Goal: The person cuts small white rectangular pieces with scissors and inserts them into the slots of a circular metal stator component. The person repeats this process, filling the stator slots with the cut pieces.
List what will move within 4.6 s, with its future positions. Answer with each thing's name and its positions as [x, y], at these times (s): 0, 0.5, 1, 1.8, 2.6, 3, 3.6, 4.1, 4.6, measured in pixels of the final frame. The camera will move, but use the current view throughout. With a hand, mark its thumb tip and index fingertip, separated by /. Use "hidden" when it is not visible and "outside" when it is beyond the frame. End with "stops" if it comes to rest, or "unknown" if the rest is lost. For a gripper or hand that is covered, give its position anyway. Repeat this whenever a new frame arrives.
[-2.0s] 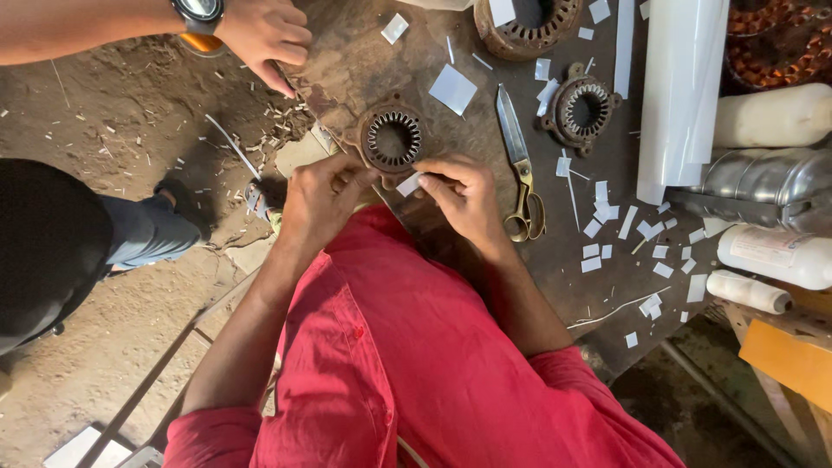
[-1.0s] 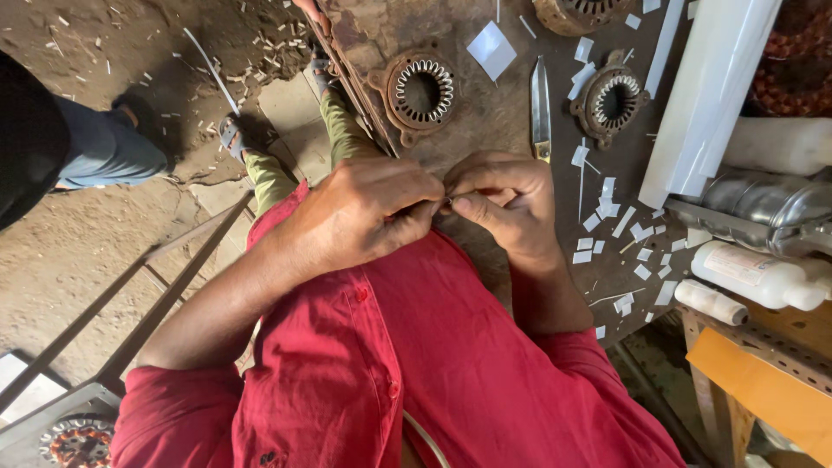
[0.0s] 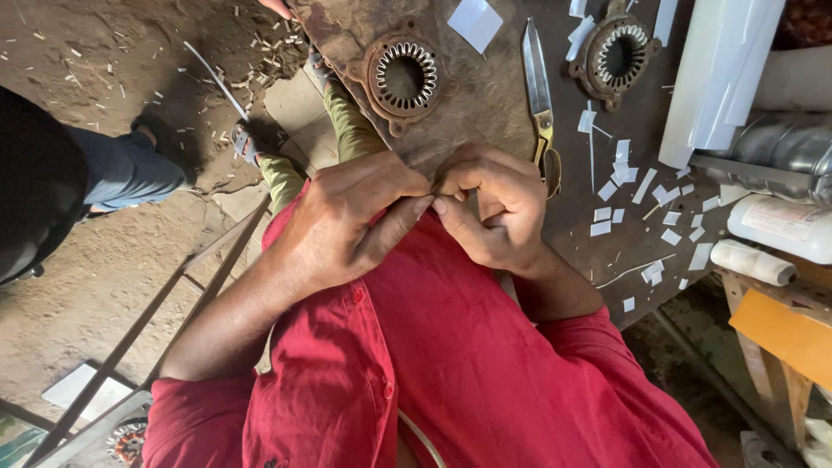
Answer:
brass-handled scissors: [543, 114] [543, 114] [543, 114] [556, 102] [548, 137] [460, 199] [448, 201] [448, 204] [478, 169]
small folded white paper piece: [433, 196] [432, 198] [423, 174] [411, 143] [385, 110] [390, 103] [398, 126] [396, 133] [381, 120]
left hand: [422, 208]/[421, 194] [416, 212]/[417, 198] [412, 191]/[403, 159] [398, 136]/[395, 131] [392, 113]/[401, 92] [373, 98]/[393, 84] [394, 137]/[392, 120] [392, 143]/[392, 123] [377, 118]/[392, 100]
right hand: [437, 200]/[445, 195] [441, 198]/[450, 192] [443, 174]/[455, 170] [533, 132]/[533, 131] [562, 204]/[537, 199] [532, 243]/[474, 245] [515, 249]/[469, 249] [492, 261]/[470, 255] [487, 229]/[484, 221]

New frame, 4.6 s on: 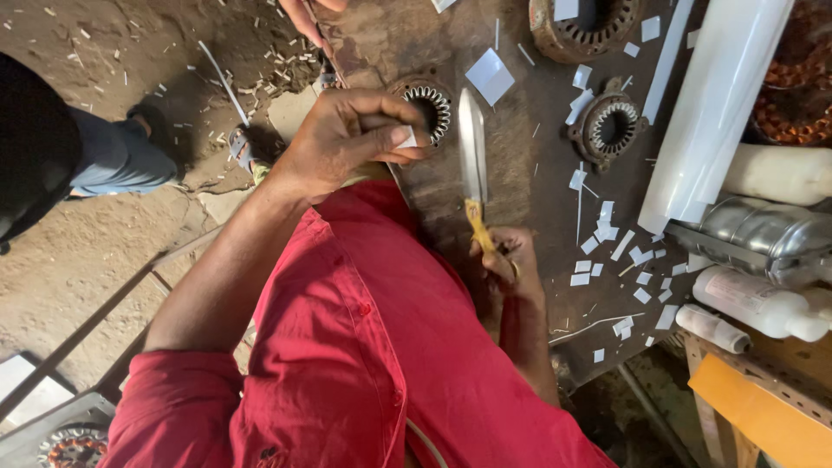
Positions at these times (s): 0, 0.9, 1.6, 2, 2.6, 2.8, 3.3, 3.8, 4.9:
brass-handled scissors: [476, 200] [572, 202] stops
small folded white paper piece: [406, 137] [386, 133] [399, 154] [392, 176] hidden hidden hidden [388, 206] hidden
larger white paper square: [490, 77] [496, 62] [449, 148] [418, 188] [415, 209] [409, 216] [417, 225] [415, 203] hidden
left hand: [402, 133]/[418, 121] [387, 140]/[394, 116] [420, 155]/[420, 135] [409, 188]/[415, 165] [399, 196]/[407, 185] [400, 203]/[408, 191] [401, 214]/[413, 201] [413, 216]/[403, 199] [425, 231]/[418, 209]
right hand: [479, 256]/[475, 249] [488, 79]/[515, 48] [451, 152]/[462, 130] [427, 178]/[428, 164] [431, 191]/[424, 178] [425, 197]/[425, 187] [434, 204]/[430, 198] [422, 201]/[424, 195] [446, 198]/[450, 195]

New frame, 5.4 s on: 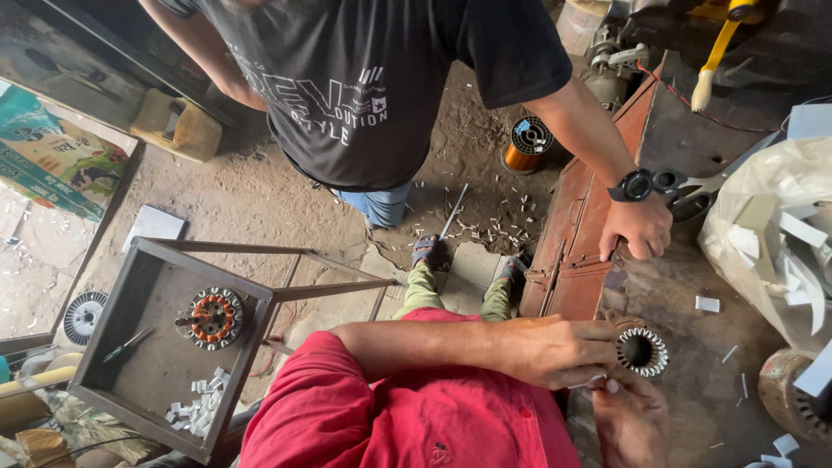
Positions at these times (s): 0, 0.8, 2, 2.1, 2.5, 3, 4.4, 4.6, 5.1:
larger white paper square: [597, 382] [594, 386] hidden hidden hidden [590, 384] hidden hidden [594, 352]
left hand: [596, 384]/[607, 367] [589, 386]/[611, 370] [589, 391]/[607, 375] [586, 389]/[599, 374] [589, 387]/[600, 376] [586, 385]/[590, 372] [592, 387]/[595, 366] [571, 375]/[572, 357] [585, 326]/[594, 320]
right hand: [611, 386]/[605, 365] [608, 391]/[602, 376] [600, 394]/[602, 380] [595, 388]/[598, 381] [603, 386]/[603, 375] [609, 388]/[614, 386] [617, 385]/[617, 377] [591, 372]/[590, 357] [600, 395]/[629, 371]

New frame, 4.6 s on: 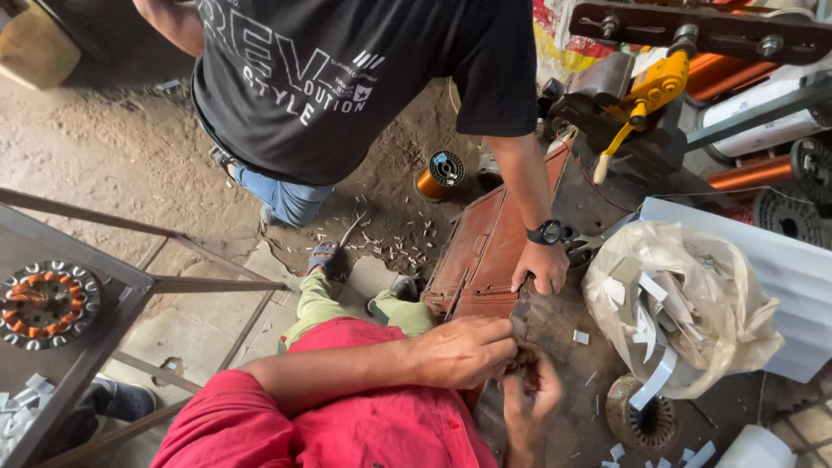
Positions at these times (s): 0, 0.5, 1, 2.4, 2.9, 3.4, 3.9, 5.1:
brass-handled scissors: outside outside outside [566, 462] [545, 461] [548, 430] [564, 429] [537, 406]
small folded white paper piece: hidden hidden [559, 344] [590, 404] [620, 409] [642, 416] [649, 422] [635, 403]
larger white paper square: hidden [524, 351] [601, 402] [608, 397] [640, 400] [662, 405] [671, 413] [653, 393]
left hand: [504, 372]/[505, 356] [522, 327]/[530, 321] [559, 352]/[573, 341] [584, 396]/[606, 374] [611, 399]/[634, 380] [631, 403]/[660, 385] [639, 412]/[667, 391] [626, 394]/[646, 377]
right hand: [510, 371]/[510, 357] [524, 390]/[544, 367] [595, 406]/[613, 413] [511, 457]/[536, 459] outside outside/[490, 431] outside/[509, 436] [502, 412]/[497, 425]

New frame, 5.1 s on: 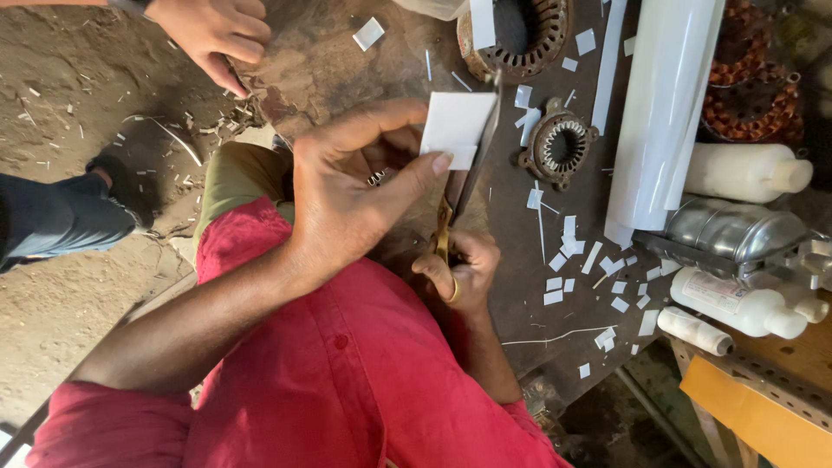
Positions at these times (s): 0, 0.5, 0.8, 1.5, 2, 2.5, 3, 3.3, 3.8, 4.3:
brass-handled scissors: [450, 205] [487, 169] stops
small folded white paper piece: [456, 157] [419, 151] [401, 149] [368, 143] stops
larger white paper square: [458, 126] [429, 182] [468, 165] [409, 220] [416, 233] [427, 251] [424, 262] [410, 252] [398, 251] [392, 254]
left hand: [436, 162]/[433, 121] [397, 191]/[411, 166] [374, 157]/[383, 141] [395, 210]/[403, 193] [409, 229]/[414, 216] [420, 250]/[429, 239] [412, 259]/[425, 248] [421, 260]/[425, 243] [402, 240]/[409, 232] [393, 247]/[401, 236]
right hand: [416, 261]/[434, 262] [455, 221]/[472, 180] [470, 173]/[471, 162] [417, 215]/[420, 193] [417, 224]/[407, 217] [427, 248]/[426, 244] [429, 258]/[425, 249] [414, 251]/[411, 248] [394, 241]/[394, 242] [394, 248]/[393, 246]

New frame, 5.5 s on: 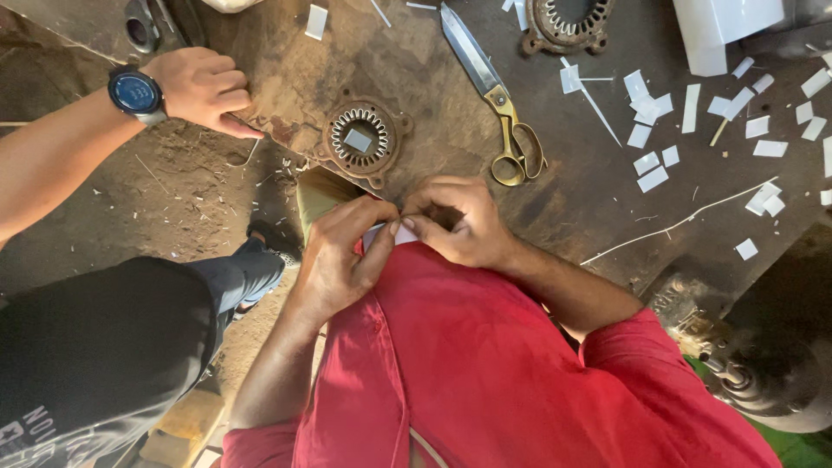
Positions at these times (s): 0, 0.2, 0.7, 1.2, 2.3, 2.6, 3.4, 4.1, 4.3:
brass-handled scissors: [495, 95] [495, 95] [495, 95] [495, 95] [495, 95] [495, 95] [495, 95] [534, 148] [510, 197]
small folded white paper piece: [358, 140] [358, 140] [358, 140] [358, 140] [358, 140] [348, 152] [398, 144] [402, 111] [407, 102]
larger white paper square: [398, 234] [400, 235] [400, 216] [421, 217] [299, 207] [292, 221] [412, 134] [418, 103] [424, 92]
left hand: [392, 228]/[392, 219] [391, 230]/[393, 217] [367, 219]/[366, 208] [399, 228]/[393, 220] [278, 212]/[279, 200] [272, 225]/[271, 212] [396, 156]/[381, 127] [395, 124]/[383, 91] [402, 116]/[389, 82]
right hand: [416, 222]/[416, 216] [411, 225]/[411, 220] [433, 207]/[435, 203] [419, 228]/[416, 216] [360, 164]/[359, 145] [355, 164]/[352, 145] [426, 144]/[428, 108] [534, 195]/[540, 207] [548, 247]/[521, 250]

